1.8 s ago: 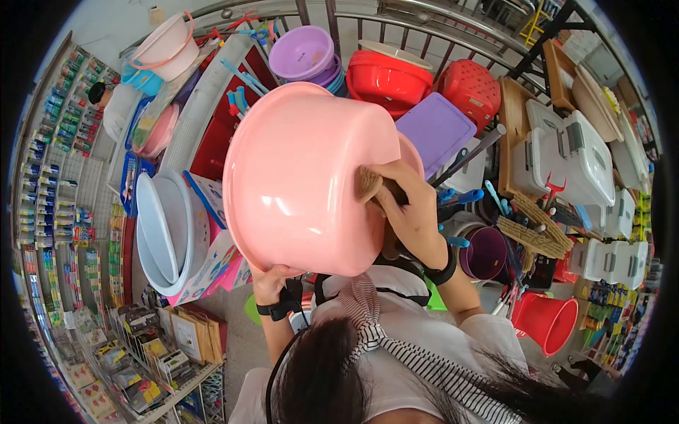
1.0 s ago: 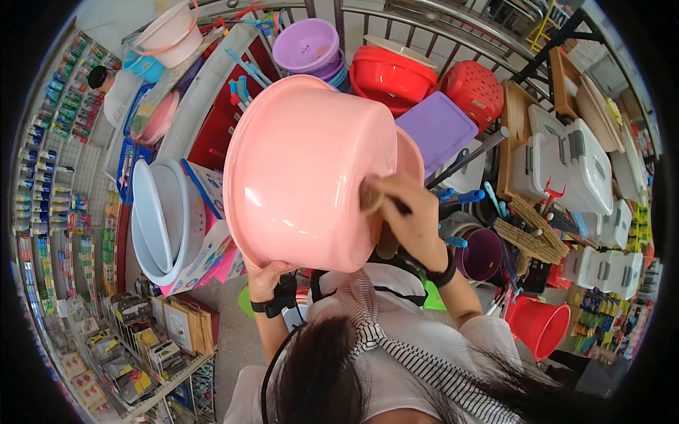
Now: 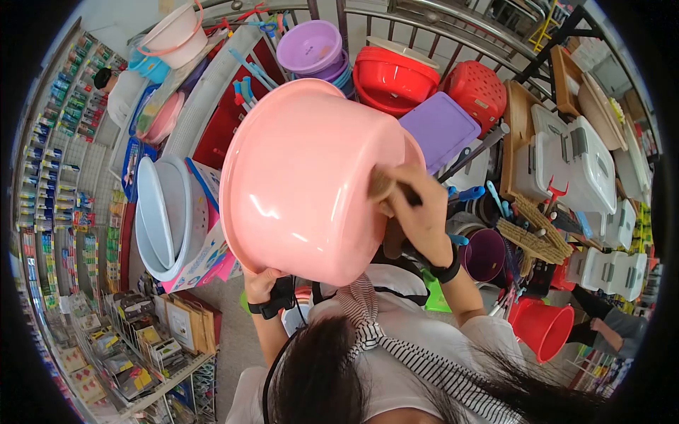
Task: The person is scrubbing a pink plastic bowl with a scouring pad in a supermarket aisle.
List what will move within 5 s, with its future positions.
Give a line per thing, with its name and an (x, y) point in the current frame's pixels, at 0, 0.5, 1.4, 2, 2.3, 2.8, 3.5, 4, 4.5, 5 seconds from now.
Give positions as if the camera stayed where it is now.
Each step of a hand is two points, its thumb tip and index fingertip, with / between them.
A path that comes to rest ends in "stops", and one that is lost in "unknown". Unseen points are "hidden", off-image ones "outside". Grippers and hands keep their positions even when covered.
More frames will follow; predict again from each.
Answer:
pink plastic basin: (310, 180) (307, 186) (292, 203) (290, 200) (301, 199) (296, 208) (288, 203) (285, 195) (268, 167) (266, 169)
brown scouring cloth: (386, 188) (388, 170) (383, 171) (384, 171) (373, 155) (392, 180) (400, 184) (396, 183) (371, 205) (341, 220)
left hand: (275, 271)/(257, 229) (280, 274)/(261, 231) (269, 289)/(254, 251) (255, 271)/(247, 248) (259, 273)/(261, 245) (258, 280)/(254, 251) (258, 276)/(259, 253) (266, 269)/(253, 250) (231, 264)/(234, 234) (263, 252)/(239, 224)
right hand: (389, 189)/(384, 168) (387, 167)/(382, 147) (380, 153)/(375, 134) (382, 168)/(378, 152) (376, 155)/(368, 137) (395, 173)/(392, 160) (399, 176)/(393, 169) (398, 178)/(394, 170) (372, 207)/(375, 185) (339, 239)/(336, 212)

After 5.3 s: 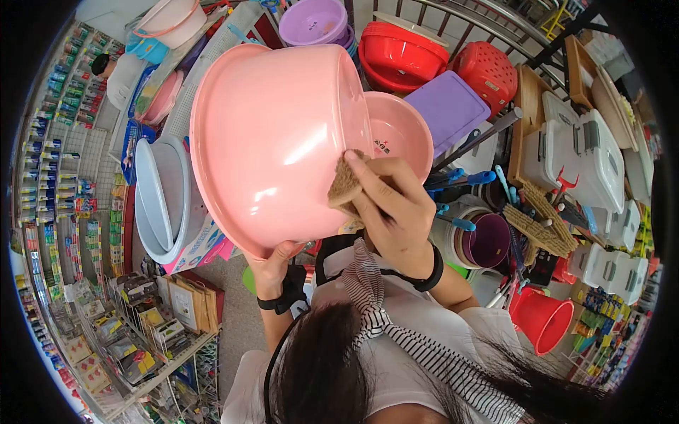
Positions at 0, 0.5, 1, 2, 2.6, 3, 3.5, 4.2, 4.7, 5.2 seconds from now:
pink plastic basin: (281, 148) (290, 157) (301, 158) (302, 159) (295, 167) (293, 167) (285, 173) (275, 166) (282, 167) (288, 168)
brown scouring cloth: (347, 184) (338, 193) (375, 168) (370, 207) (389, 167) (400, 150) (393, 136) (362, 164) (379, 141) (404, 121)
left hand: (289, 243)/(252, 206) (274, 236)/(247, 205) (272, 255)/(262, 217) (255, 249)/(247, 215) (262, 264)/(249, 226) (260, 266)/(248, 230) (246, 264)/(243, 236) (240, 250)/(245, 229) (258, 249)/(253, 229) (264, 251)/(255, 230)
right hand: (350, 192)/(349, 157) (345, 203)/(335, 174) (371, 186)/(368, 158) (350, 253)/(334, 251) (387, 193)/(369, 170) (394, 181)/(381, 155) (402, 141)/(403, 111) (366, 182)/(349, 161) (390, 142)/(382, 115) (404, 130)/(399, 105)

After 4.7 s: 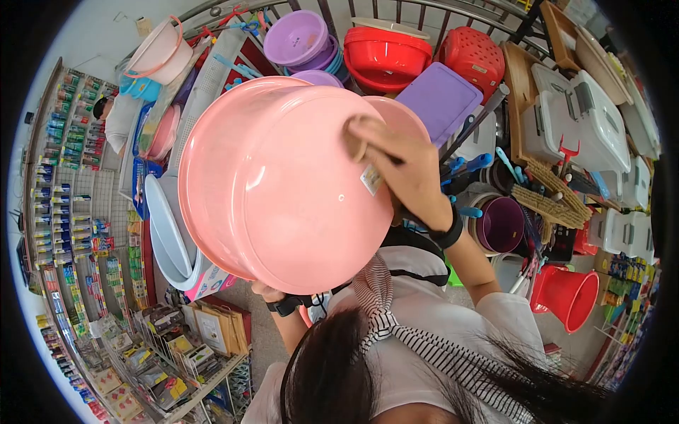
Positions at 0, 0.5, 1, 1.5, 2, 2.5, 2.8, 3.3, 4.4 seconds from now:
pink plastic basin: (284, 184) (290, 184) (286, 185) (283, 182) (291, 154) (291, 150) (281, 150) (262, 170) (260, 171)
brown scouring cloth: (361, 144) (381, 121) (376, 162) (388, 155) (370, 212) (347, 201) (377, 180) (359, 203) (306, 183)
left hand: (272, 266)/(266, 247) (278, 266)/(267, 248) (280, 261)/(261, 247) (267, 264)/(257, 244) (252, 248)/(250, 217) (254, 249)/(250, 215) (244, 255)/(253, 215) (254, 245)/(249, 235) (248, 251)/(239, 238)
right hand: (371, 143)/(359, 119) (383, 129)/(374, 107) (385, 167)/(376, 144) (391, 157)/(384, 135) (370, 239)/(354, 226) (348, 214)/(335, 192) (381, 180)/(377, 159) (363, 214)/(352, 194) (315, 186)/(307, 165)

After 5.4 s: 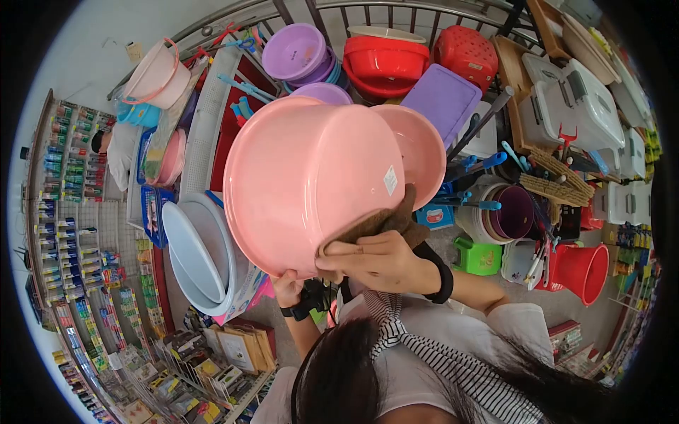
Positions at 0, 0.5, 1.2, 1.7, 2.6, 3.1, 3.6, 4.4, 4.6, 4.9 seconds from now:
pink plastic basin: (313, 185) (351, 172) (409, 182) (346, 214) (370, 196) (386, 177) (387, 164) stops
brown scouring cloth: (369, 228) (397, 235) (415, 219) (428, 208) hidden hidden hidden hidden hidden hidden
left hand: (290, 271)/(276, 242) (359, 249)/(369, 233) (339, 218)/(319, 187) (332, 225)/(336, 219) (294, 192)/(284, 185) (319, 176)/(313, 164) (331, 152)/(325, 144) (340, 162)/(330, 148) (346, 164)/(327, 148) (346, 161)/(326, 150)
right hand: (349, 266)/(322, 257) (386, 204)/(388, 201) (468, 222)/(473, 224) (395, 274)/(397, 259) (448, 214)/(455, 228) (450, 187)/(452, 203) (444, 165)/(447, 174) (439, 170)/(447, 162) stops

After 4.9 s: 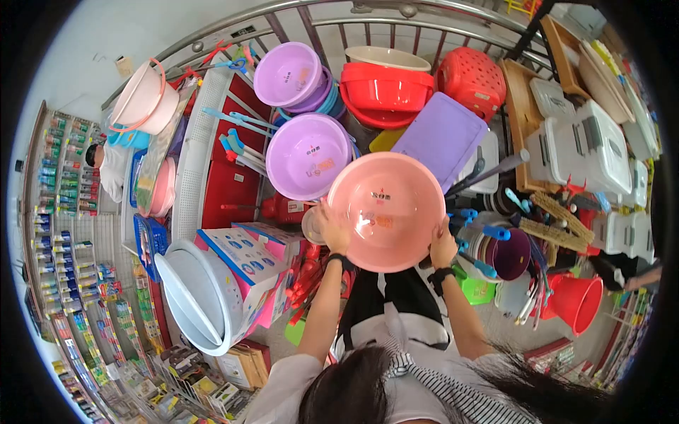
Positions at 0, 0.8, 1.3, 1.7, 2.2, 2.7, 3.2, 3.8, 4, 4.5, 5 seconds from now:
brown scouring cloth: hidden (382, 164) (376, 166) (372, 163) (367, 164) (361, 157) (345, 169) (391, 301) (379, 316) (357, 327) (381, 237)
purple plastic basin: (309, 157) (309, 157) (309, 158) (307, 157) (307, 157) (302, 154) (269, 167) (312, 262) (307, 273) (295, 290) (329, 189)
left hand: (340, 212)/(319, 201) (292, 208)/(287, 207) (288, 202)/(287, 207) (288, 196)/(285, 203) (292, 194)/(286, 201) (283, 196)/(285, 197) (256, 248)/(262, 233) (250, 315)/(254, 299) (251, 331)/(255, 315) (269, 343)/(247, 341) (262, 328)/(249, 325)
right hand: (434, 227)/(445, 216) (354, 132)/(357, 131) (355, 148)/(358, 148) (347, 144)/(352, 145) (341, 144)/(350, 146) (339, 137)/(337, 141) (330, 137)/(328, 140) (396, 261)/(386, 249) (379, 282)/(383, 277) (356, 297)/(358, 295) (387, 183)/(385, 180)

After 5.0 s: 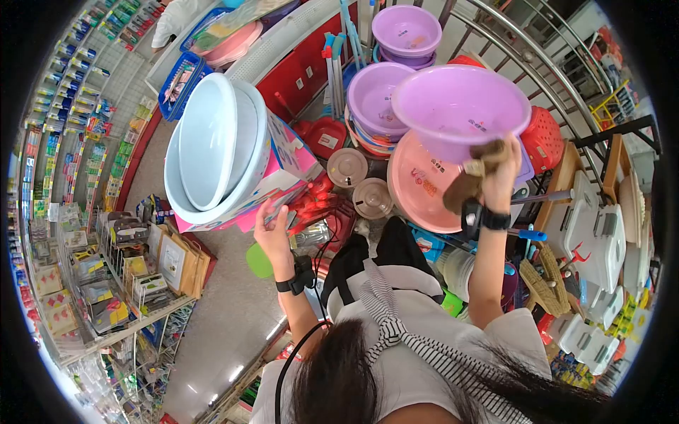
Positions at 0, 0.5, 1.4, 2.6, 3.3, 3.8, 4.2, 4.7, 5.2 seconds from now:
pink plastic basin: (428, 184) (428, 184) (428, 184) (428, 184) (431, 178) (431, 179) (438, 174) (415, 166) (429, 196)
brown scouring cloth: (473, 175) (407, 124) (408, 130) (405, 140) (519, 191) (522, 188) (526, 188) (540, 206) (549, 182)
purple plastic basin: (460, 111) (395, 90) (395, 88) (393, 95) (412, 93) stops
left hand: (284, 208)/(269, 199) (275, 213)/(266, 208) (284, 212)/(280, 205) (305, 213)/(304, 207) (395, 187)/(386, 181) (398, 186)/(388, 188) (421, 179)/(416, 169) (375, 184)/(370, 166) (384, 198)/(374, 180)
right hand: (507, 135)/(503, 133) (421, 79)/(414, 80) (409, 88)/(405, 98) (409, 109)/(403, 113) (538, 184)/(541, 168) (550, 195)/(546, 182) (553, 198)/(547, 181) (579, 224)/(579, 208) (574, 199)/(572, 187)

